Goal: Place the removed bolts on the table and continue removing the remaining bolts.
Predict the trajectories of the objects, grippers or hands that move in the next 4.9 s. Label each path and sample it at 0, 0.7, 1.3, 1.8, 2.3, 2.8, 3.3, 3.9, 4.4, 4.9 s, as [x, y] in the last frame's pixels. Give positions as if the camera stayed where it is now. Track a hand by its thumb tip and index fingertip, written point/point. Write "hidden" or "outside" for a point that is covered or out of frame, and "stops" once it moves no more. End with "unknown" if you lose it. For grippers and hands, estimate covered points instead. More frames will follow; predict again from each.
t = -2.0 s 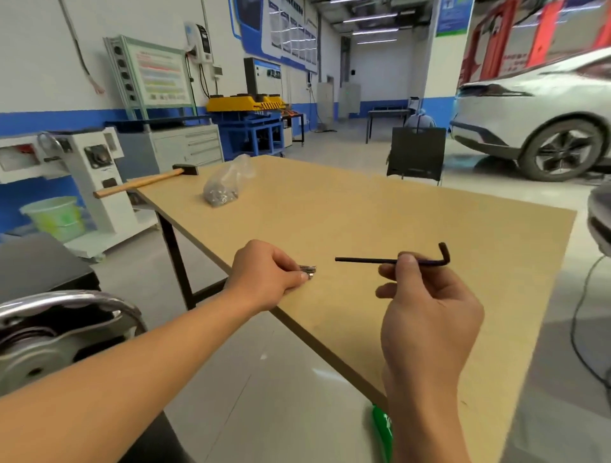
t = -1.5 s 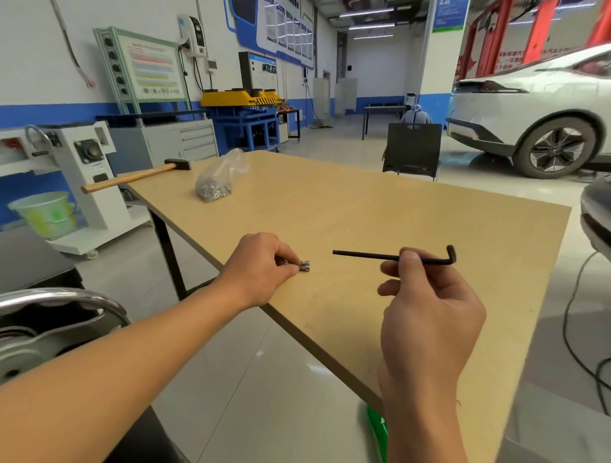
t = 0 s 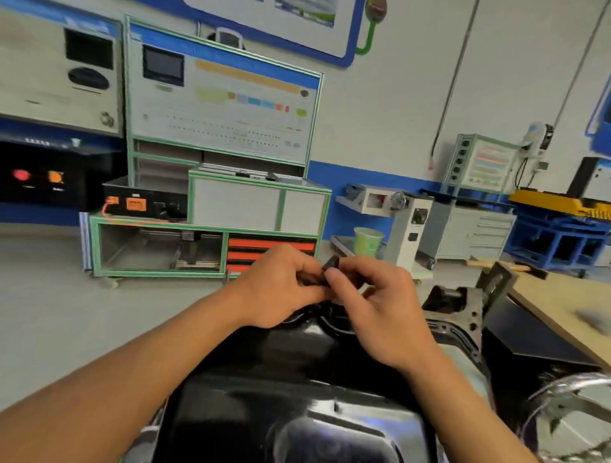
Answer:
black L-shaped hex key: [329, 267] [353, 284] [355, 273] [350, 279] [345, 292] [340, 274] [345, 270] [341, 272] [338, 276] [337, 276]
left hand: [332, 289]/[340, 286] [341, 296]/[344, 301] [350, 297]/[369, 308] [358, 302]/[369, 301] [342, 314]/[353, 329] [343, 299]/[348, 297] [343, 298]/[357, 292] [337, 298]/[329, 303] [336, 296]/[339, 294] [347, 299]/[330, 304]
right hand: [330, 269]/[323, 274] [336, 280]/[336, 281] [348, 267]/[343, 279] [368, 254]/[355, 296] [338, 263]/[350, 315] [339, 282]/[333, 284] [338, 278]/[331, 283] [329, 286]/[342, 282] [329, 285]/[335, 275] [330, 284]/[339, 277]

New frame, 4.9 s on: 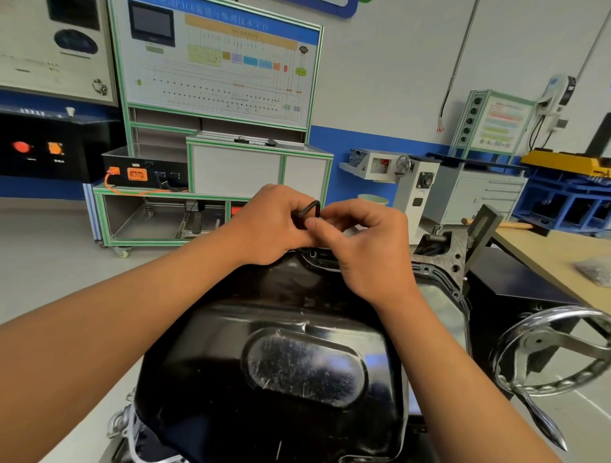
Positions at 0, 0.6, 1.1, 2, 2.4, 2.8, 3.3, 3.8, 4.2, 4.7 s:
left hand: [328, 238]/[308, 239] [333, 237]/[343, 234] [323, 235]/[316, 240] [320, 229]/[331, 229] [323, 227]/[337, 230] [322, 231]/[333, 232] [323, 237]/[320, 238] [323, 235]/[317, 241] [319, 232]/[331, 236] [319, 238]/[309, 239]
right hand: [309, 221]/[317, 214] [313, 214]/[324, 214] [310, 217]/[319, 217] [323, 212]/[313, 215] [325, 210]/[318, 208] [322, 217]/[315, 212] [318, 218]/[320, 217] [315, 217]/[321, 215] [322, 217]/[317, 214] [312, 219]/[318, 216]

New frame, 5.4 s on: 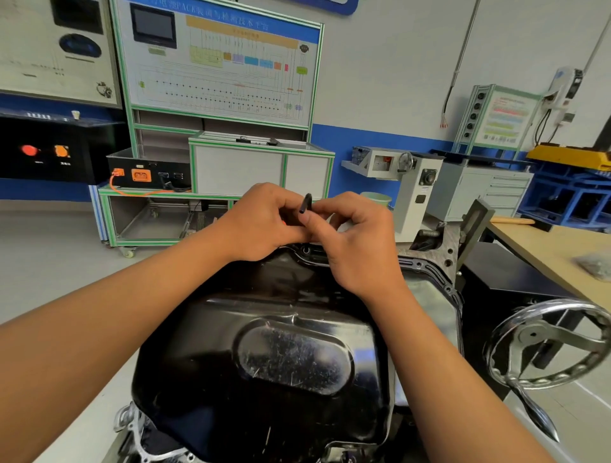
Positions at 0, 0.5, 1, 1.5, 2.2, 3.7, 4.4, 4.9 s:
left hand: [317, 233]/[314, 232] [319, 231]/[323, 232] [315, 225]/[325, 229] [316, 229]/[329, 229] [318, 232]/[320, 231] [314, 233]/[302, 233] [316, 236]/[296, 240] [312, 229]/[306, 238]

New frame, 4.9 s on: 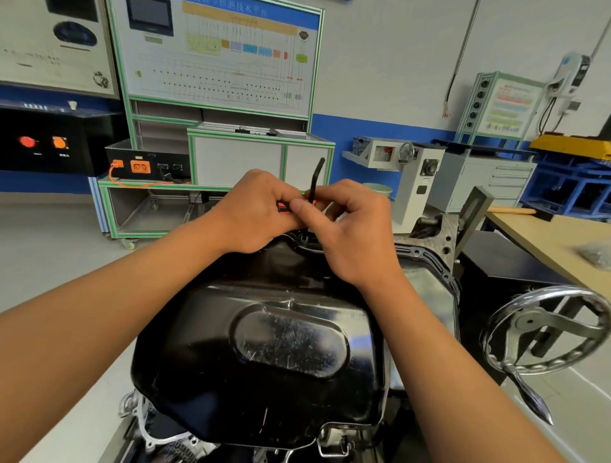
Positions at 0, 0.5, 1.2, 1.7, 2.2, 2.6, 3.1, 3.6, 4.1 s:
black L-shaped hex key: [311, 195] [315, 192] [307, 194] [330, 199] [399, 205] [397, 207] [434, 221] outside outside
small steel bolt: hidden hidden hidden hidden [323, 242] [331, 248] [373, 228] hidden hidden
left hand: [308, 216]/[303, 225] [313, 217]/[325, 219] [314, 230]/[316, 227] [298, 235]/[330, 231] [309, 232]/[328, 223] [330, 239]/[329, 245] [375, 225]/[365, 239] outside outside
right hand: [297, 202]/[304, 204] [305, 197]/[301, 207] [305, 199]/[305, 200] [341, 179]/[336, 184] [425, 181]/[409, 189] [419, 185]/[405, 194] [425, 186]/[424, 200] outside outside

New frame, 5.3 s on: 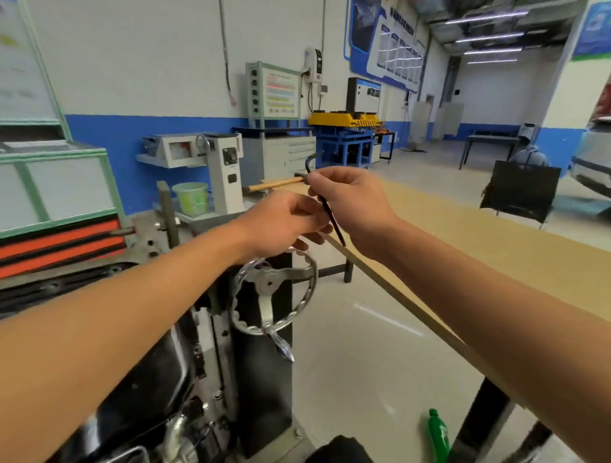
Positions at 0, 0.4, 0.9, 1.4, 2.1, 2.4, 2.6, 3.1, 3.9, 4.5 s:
black L-shaped hex key: [325, 203] outside outside outside outside outside outside outside hidden hidden
left hand: [325, 214]/[331, 222] outside outside outside outside outside outside outside outside outside
right hand: [310, 175]/[303, 185] outside outside outside outside outside outside outside outside outside

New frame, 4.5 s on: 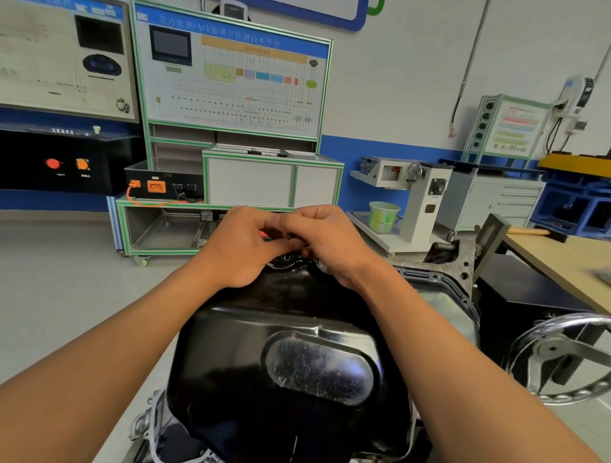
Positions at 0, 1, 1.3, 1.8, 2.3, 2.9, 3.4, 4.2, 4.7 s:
black L-shaped hex key: hidden [296, 229] [292, 222] [287, 210] stops
left hand: [300, 243]/[307, 240] [303, 252]/[294, 254] [300, 243]/[301, 235] [290, 233]/[305, 227] [292, 235]/[301, 231] [295, 232]/[303, 231] [289, 238]/[292, 232] [291, 237]/[301, 233] [289, 241]/[285, 242]
right hand: [269, 221]/[283, 243] [273, 197]/[287, 243] [270, 216]/[278, 229] [285, 218]/[279, 218] [285, 217]/[283, 221] [283, 217]/[279, 221] [281, 221]/[279, 217] [286, 218]/[277, 221] [279, 221]/[281, 222]

